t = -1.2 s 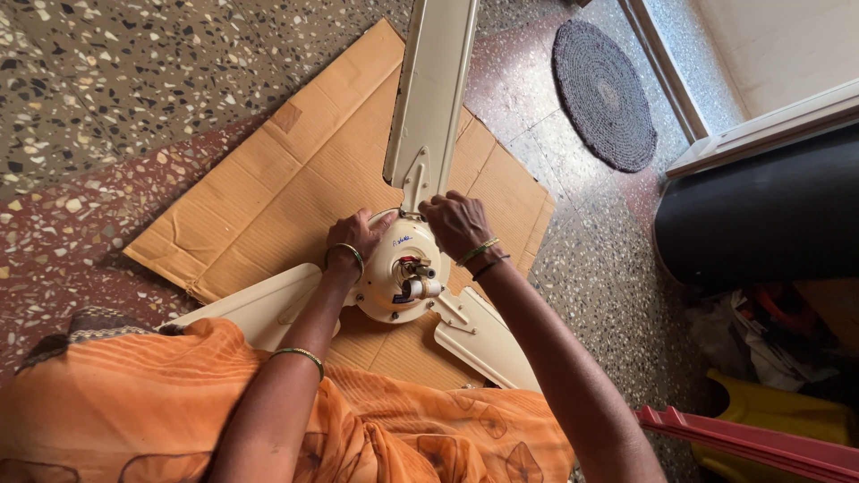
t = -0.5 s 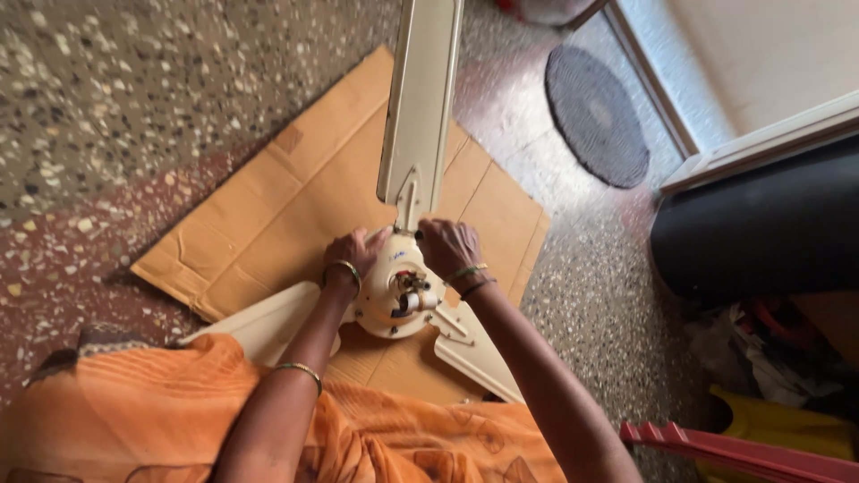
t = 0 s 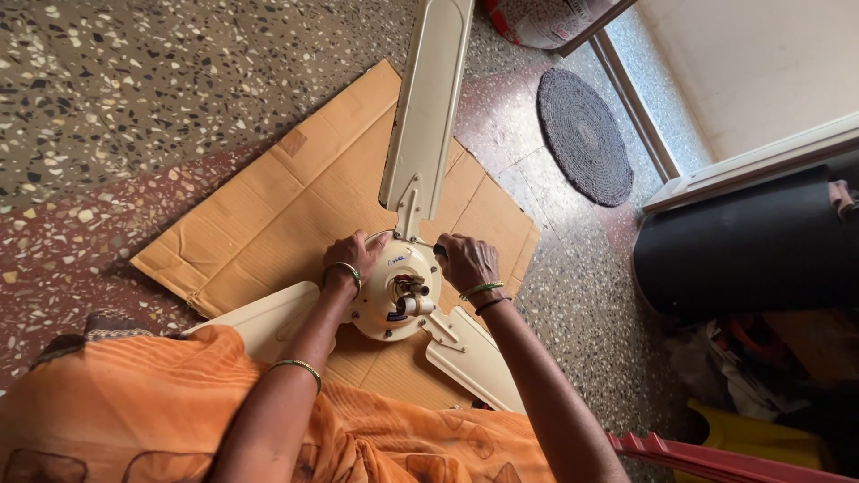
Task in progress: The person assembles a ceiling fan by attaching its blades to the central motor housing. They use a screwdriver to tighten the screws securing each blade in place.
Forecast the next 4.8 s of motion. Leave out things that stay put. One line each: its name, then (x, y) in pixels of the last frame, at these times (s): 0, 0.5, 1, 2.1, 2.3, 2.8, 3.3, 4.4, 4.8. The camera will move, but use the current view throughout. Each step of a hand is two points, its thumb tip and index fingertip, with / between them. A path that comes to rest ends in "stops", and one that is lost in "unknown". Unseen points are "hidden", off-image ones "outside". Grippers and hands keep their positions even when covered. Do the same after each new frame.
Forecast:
dark-handled screwdriver: (439, 250) (437, 246) (435, 245) (388, 306) (370, 308) (363, 309) (355, 303) (378, 327) (373, 332)
left hand: (388, 234)/(365, 243) (390, 235)/(366, 247) (391, 235)/(366, 248) (352, 255)/(335, 267) stops
right hand: (440, 253)/(445, 252) (437, 251)/(442, 248) (438, 247)/(444, 247) (386, 313)/(394, 303) (371, 315)/(380, 307) (365, 316)/(375, 306) (365, 306)/(367, 303) (371, 335)/(386, 327) (367, 340)/(383, 334)

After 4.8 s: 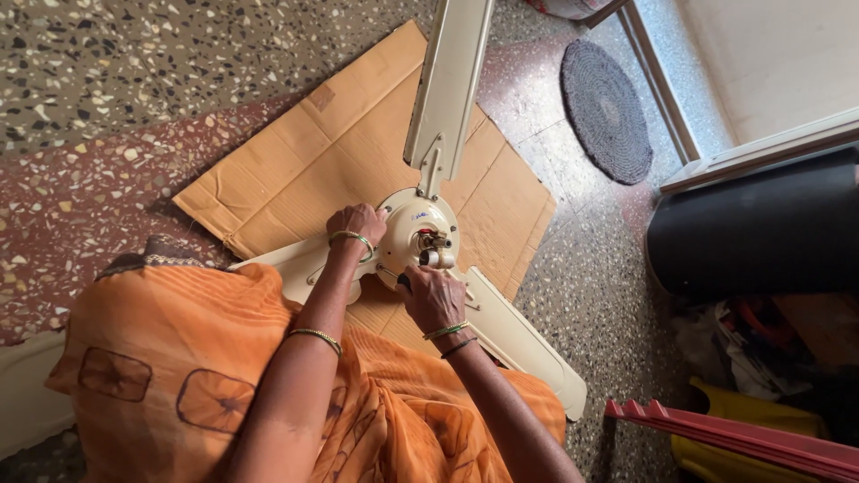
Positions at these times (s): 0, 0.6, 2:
dark-handled screwdriver: (403, 279) (391, 273) (506, 372)
right hand: (397, 286)/(412, 282) (401, 273)/(406, 274) (501, 374)/(509, 369)

